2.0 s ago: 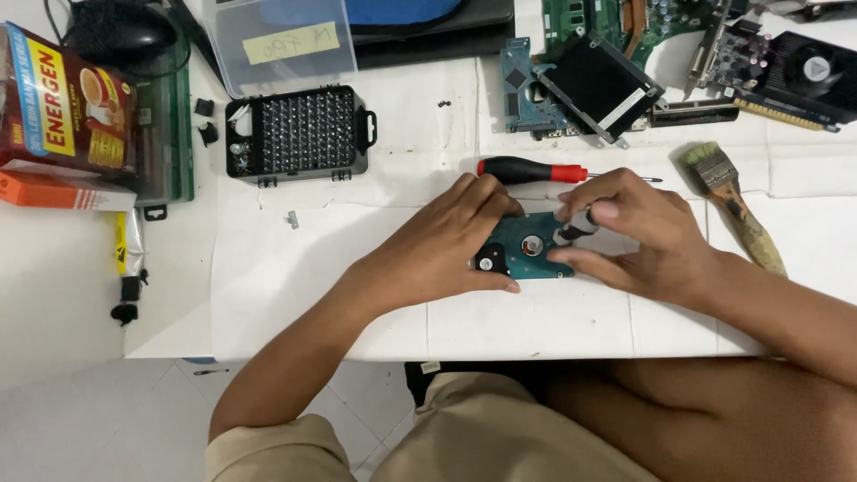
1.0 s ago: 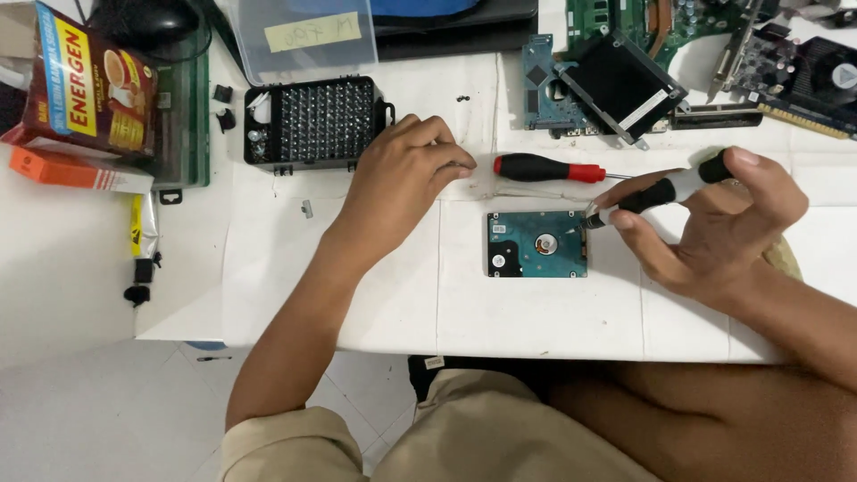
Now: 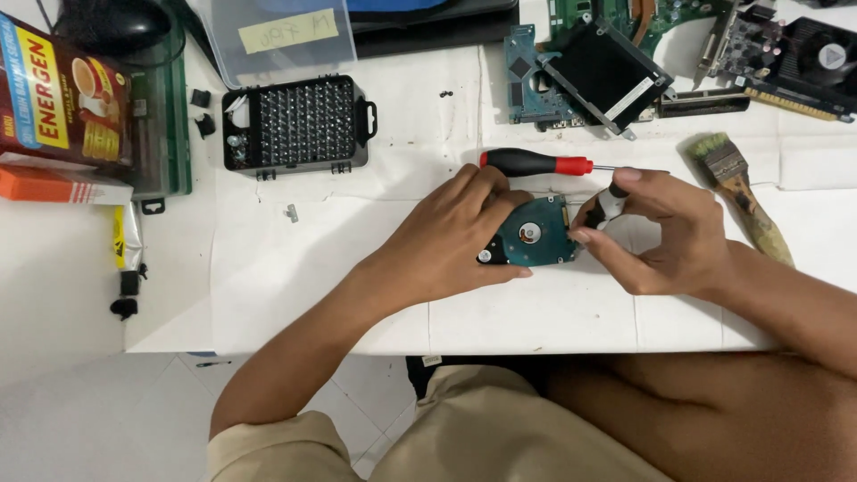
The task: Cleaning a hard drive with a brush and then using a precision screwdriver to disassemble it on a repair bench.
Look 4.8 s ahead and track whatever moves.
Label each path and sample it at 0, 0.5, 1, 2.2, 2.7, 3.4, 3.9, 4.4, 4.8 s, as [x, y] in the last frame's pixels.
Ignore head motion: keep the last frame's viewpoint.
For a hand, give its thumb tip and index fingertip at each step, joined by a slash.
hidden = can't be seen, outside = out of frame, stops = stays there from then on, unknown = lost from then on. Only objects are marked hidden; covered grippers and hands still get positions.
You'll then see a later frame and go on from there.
hard drive with teal circuit board: [522, 233] [509, 223] [507, 223] [507, 224] [506, 224] [507, 224] [507, 224] [525, 228] [522, 229]
gray and black precision screwdriver: [603, 209] [610, 193] [595, 233] [593, 221] [590, 217] [590, 220] [627, 198] [679, 170] [677, 163]
left hand: [523, 274]/[524, 199] [518, 261]/[505, 187] [515, 262]/[501, 187] [514, 265]/[500, 190] [514, 266]/[500, 189] [514, 265]/[499, 191] [514, 263]/[504, 188] [549, 233]/[545, 220] [445, 163]/[441, 161]
right hand: [584, 231]/[633, 173] [589, 211]/[657, 167] [556, 265]/[611, 229] [582, 244]/[603, 209] [587, 253]/[598, 203] [563, 259]/[598, 209] [613, 210]/[675, 184] [655, 191]/[786, 127] [640, 185]/[759, 125]

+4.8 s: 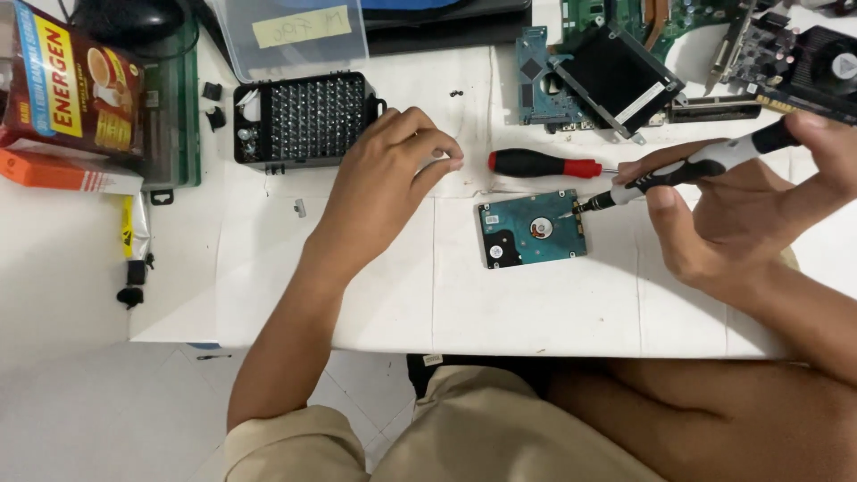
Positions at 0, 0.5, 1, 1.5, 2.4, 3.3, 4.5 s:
hard drive with teal circuit board: [532, 229] [532, 229] [565, 230] stops
gray and black precision screwdriver: [694, 166] [698, 159] [638, 183] [641, 170] [625, 174] [620, 162] [617, 169]
left hand: [457, 162]/[452, 160] [523, 257]/[517, 178] [553, 267]/[555, 194] [538, 269]/[534, 193] stops
right hand: [654, 188]/[779, 129] [672, 168]/[796, 120] [616, 202]/[691, 164] [617, 169]/[696, 148] [596, 193]/[659, 150] [596, 186]/[656, 130] [600, 198]/[642, 145]

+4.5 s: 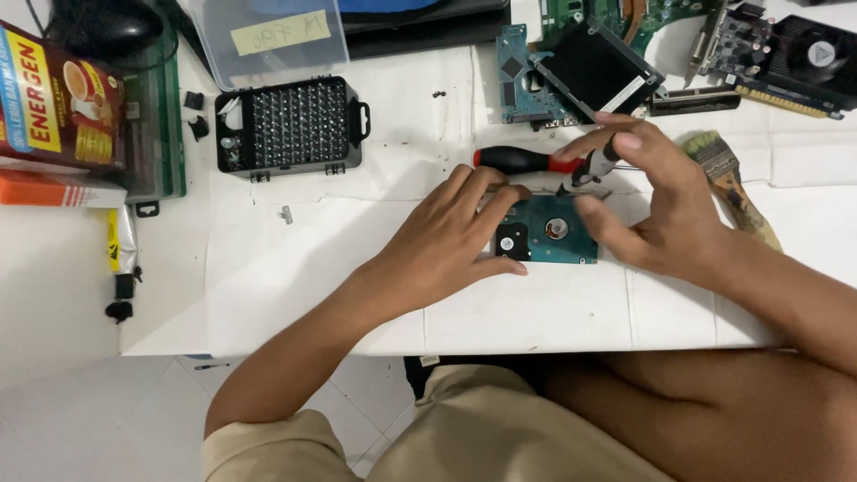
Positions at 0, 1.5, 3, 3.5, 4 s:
gray and black precision screwdriver: [596, 165] [650, 161] [587, 205] [571, 225] [579, 194]
left hand: [525, 270]/[517, 197] [443, 161]/[456, 145] [528, 266]/[531, 192] stops
right hand: [581, 194]/[617, 140] [617, 181]/[723, 129] [561, 244]/[611, 185] [562, 247]/[579, 214] [568, 235]/[592, 169]

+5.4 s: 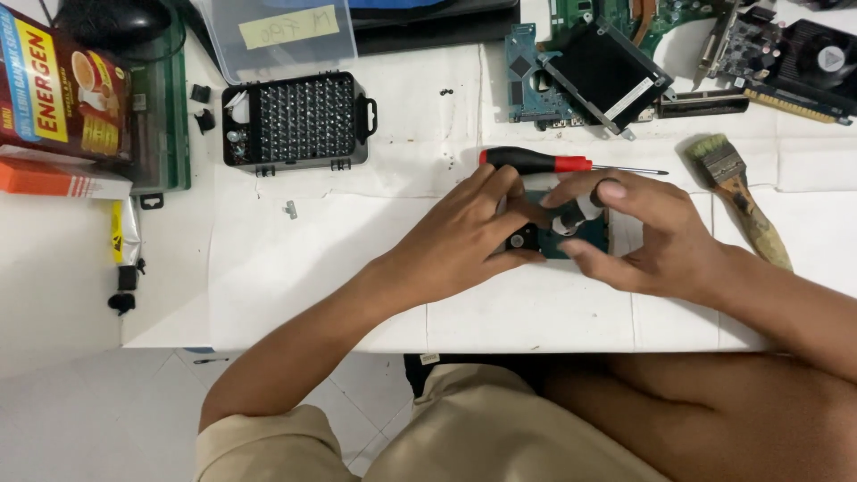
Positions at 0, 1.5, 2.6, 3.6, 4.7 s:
gray and black precision screwdriver: [578, 212] [651, 193] [615, 222] [603, 224] [598, 227]
left hand: [539, 256]/[544, 217] [506, 211]/[504, 186] [528, 269]/[531, 196] stops
right hand: [566, 251]/[601, 187] [619, 216]/[708, 160] [580, 257]/[650, 199] [586, 250]/[620, 207] [592, 258]/[620, 201]

